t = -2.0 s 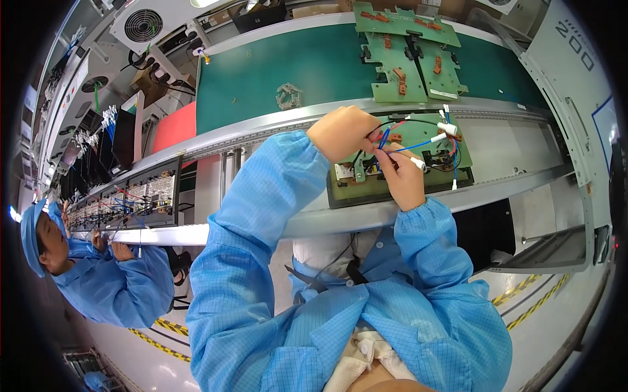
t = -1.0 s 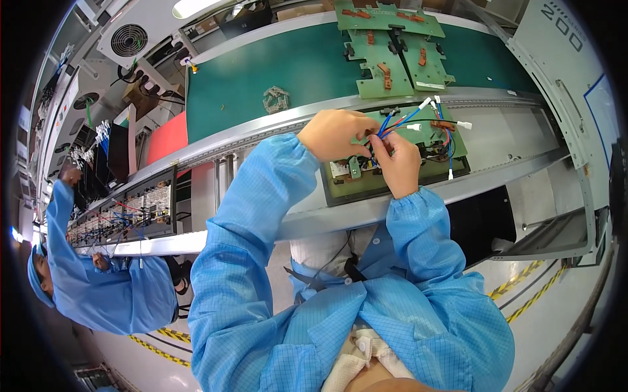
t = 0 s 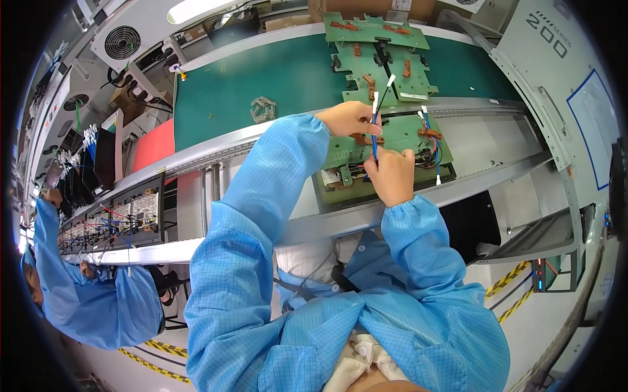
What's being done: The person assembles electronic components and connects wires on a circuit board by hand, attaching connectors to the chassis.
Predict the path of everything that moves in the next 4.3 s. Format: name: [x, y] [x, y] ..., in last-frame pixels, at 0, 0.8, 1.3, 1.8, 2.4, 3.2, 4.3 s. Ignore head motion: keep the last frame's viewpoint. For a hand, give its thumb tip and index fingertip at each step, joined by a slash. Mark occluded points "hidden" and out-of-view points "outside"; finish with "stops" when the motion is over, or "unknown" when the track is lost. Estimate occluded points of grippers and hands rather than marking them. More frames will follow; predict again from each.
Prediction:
bundle of blue, red and black wires: [375, 137] [378, 135] [373, 132] [367, 130] [365, 152] [376, 148] [386, 147]
left hand: [380, 130]/[375, 130] [374, 140]/[358, 122] [359, 127]/[352, 120] [364, 129]/[353, 123] [370, 144]/[363, 135] [323, 106]/[327, 101] [262, 138]/[268, 135]
right hand: [373, 157]/[377, 162] [378, 158]/[390, 155] [370, 140]/[379, 136] [360, 143]/[363, 146] [362, 158]/[374, 167] [371, 100]/[370, 99] [397, 86]/[384, 86]

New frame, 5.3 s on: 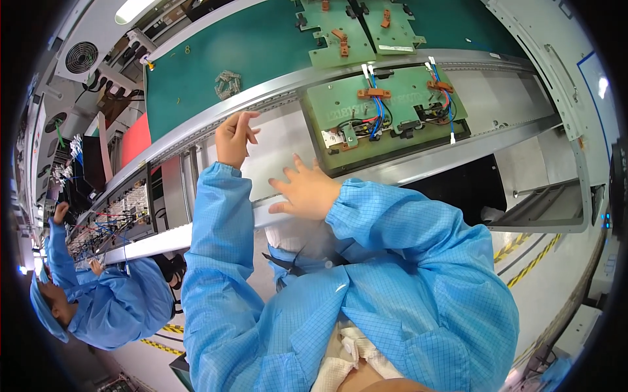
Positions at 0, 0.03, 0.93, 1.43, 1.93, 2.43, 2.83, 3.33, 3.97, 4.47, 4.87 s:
black tray with green cover plate: [390, 116] [390, 116] [467, 100] [505, 93] [528, 94] [434, 133] stops
black tray with two white circuit boards: [132, 208] [132, 208] [132, 208] [132, 208] [132, 208] [132, 208] [132, 208] [148, 193] [144, 208] [172, 171] [191, 176]
left hand: [245, 115]/[253, 116] [248, 116]/[257, 118] [285, 144]/[289, 148] [281, 170]/[279, 168] [315, 133]/[293, 136] [241, 199]/[236, 201] [171, 249]/[158, 253] [137, 226]/[129, 225] [138, 234]/[126, 232] [140, 232]/[136, 225] [157, 226]/[156, 219]
right hand: [275, 215]/[274, 183] [274, 213]/[275, 181] [400, 130]/[404, 125] [463, 104]/[466, 106] [518, 97]/[517, 97] [355, 135]/[352, 143] [180, 178]/[186, 185] [182, 178]/[193, 186] [176, 187]/[187, 196] [195, 179]/[205, 188] [240, 159]/[251, 171]

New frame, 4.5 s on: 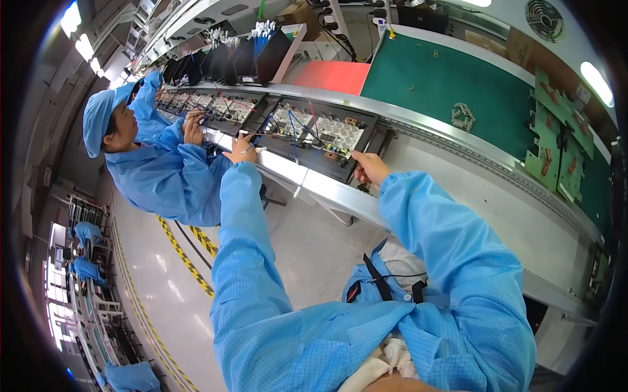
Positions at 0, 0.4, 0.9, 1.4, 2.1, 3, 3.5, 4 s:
black tray with two white circuit boards: [312, 132] [338, 152] [396, 174] [431, 189] [433, 179] [433, 179] [441, 192] [423, 183]
brown wire with white connector: hidden [309, 172] [309, 172] [309, 172] [393, 203] [425, 240] [444, 255] [381, 228]
left hand: [224, 155]/[224, 145] [253, 164]/[255, 158] [298, 182]/[304, 175] [312, 205]/[320, 188] [359, 206]/[363, 192] [406, 262]/[416, 245] [417, 284]/[423, 267] [370, 233]/[375, 219]
right hand: [333, 157]/[334, 171] [390, 173]/[390, 189] [456, 200]/[455, 215] [511, 232]/[505, 240] [518, 269]/[523, 243] [566, 250]/[560, 237] [508, 246]/[508, 256] [487, 236]/[485, 246]

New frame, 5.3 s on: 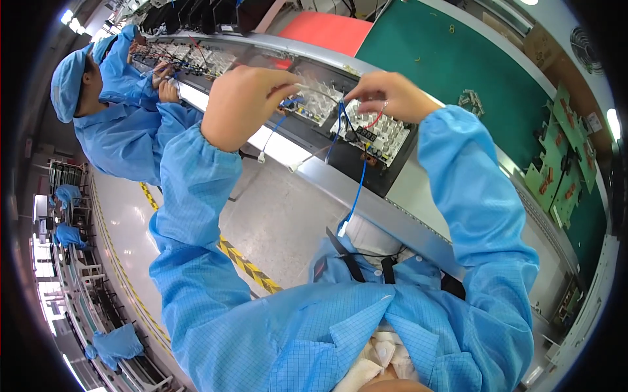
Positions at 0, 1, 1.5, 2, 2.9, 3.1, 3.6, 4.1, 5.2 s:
brown wire with white connector: [314, 90] [328, 92] [332, 92] [354, 111] [350, 43] [353, 46] [311, 18] [253, 41] hidden
left hand: [294, 91]/[294, 83] [344, 174]/[354, 153] [339, 167]/[364, 148] [346, 163]/[369, 146] [345, 153]/[359, 140] [342, 149]/[358, 140] [354, 171]/[360, 157] [350, 225]/[350, 218] [327, 226]/[332, 218]
right hand: [363, 111]/[355, 99] [377, 121]/[376, 116] [361, 127]/[362, 121] [359, 134]/[362, 129] [350, 50]/[353, 48] [351, 39]/[354, 40] [306, 11]/[308, 18] [263, 41]/[264, 46] [509, 25]/[497, 38]

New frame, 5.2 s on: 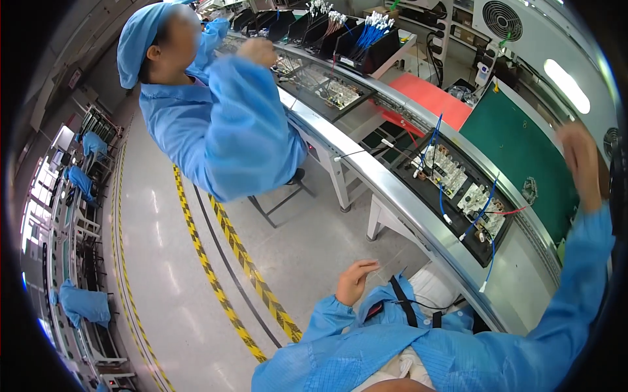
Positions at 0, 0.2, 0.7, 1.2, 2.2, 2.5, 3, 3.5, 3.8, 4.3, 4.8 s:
left hand: [369, 270]/[378, 264] [370, 261]/[378, 260] [383, 217]/[387, 217] [383, 219]/[387, 216] [373, 235]/[379, 233] [341, 258]/[341, 261] [373, 269]/[373, 266] [416, 292]/[416, 288] [420, 287]/[420, 283] [417, 285]/[418, 280] [360, 281]/[361, 279]
right hand: [570, 135]/[559, 142] [562, 237]/[547, 245] [500, 292]/[499, 296] [499, 309]/[500, 310] [538, 280]/[531, 284] [565, 267]/[559, 264] [535, 287]/[533, 277] [531, 298]/[525, 297] [537, 303]/[528, 305] [536, 299]/[527, 303] [499, 274]/[490, 273]

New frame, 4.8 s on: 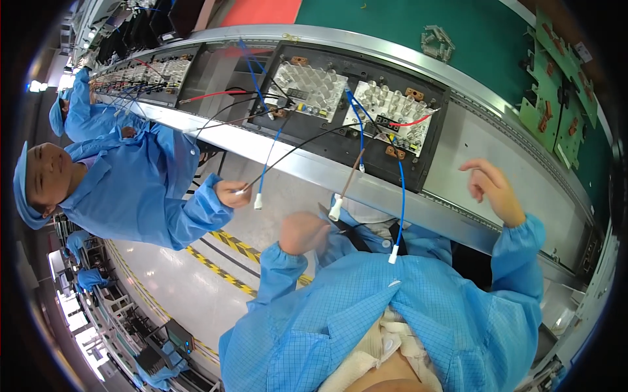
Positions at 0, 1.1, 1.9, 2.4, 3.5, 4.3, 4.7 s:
green cover plate with orange latches: hidden [577, 62] [563, 53] [566, 67] [264, 386] [310, 281] [249, 327]
left hand: [322, 228]/[322, 226] [344, 259]/[347, 250] [276, 221]/[286, 219] [271, 206]/[280, 202] [228, 319]/[260, 267] [280, 260]/[287, 235] [184, 244]/[198, 221]
right hand: [476, 174]/[464, 173] [461, 172]/[457, 181] [555, 48]/[550, 44] [564, 86]/[558, 81] [390, 335]/[391, 326] [402, 286]/[411, 248] [399, 291]/[400, 280]

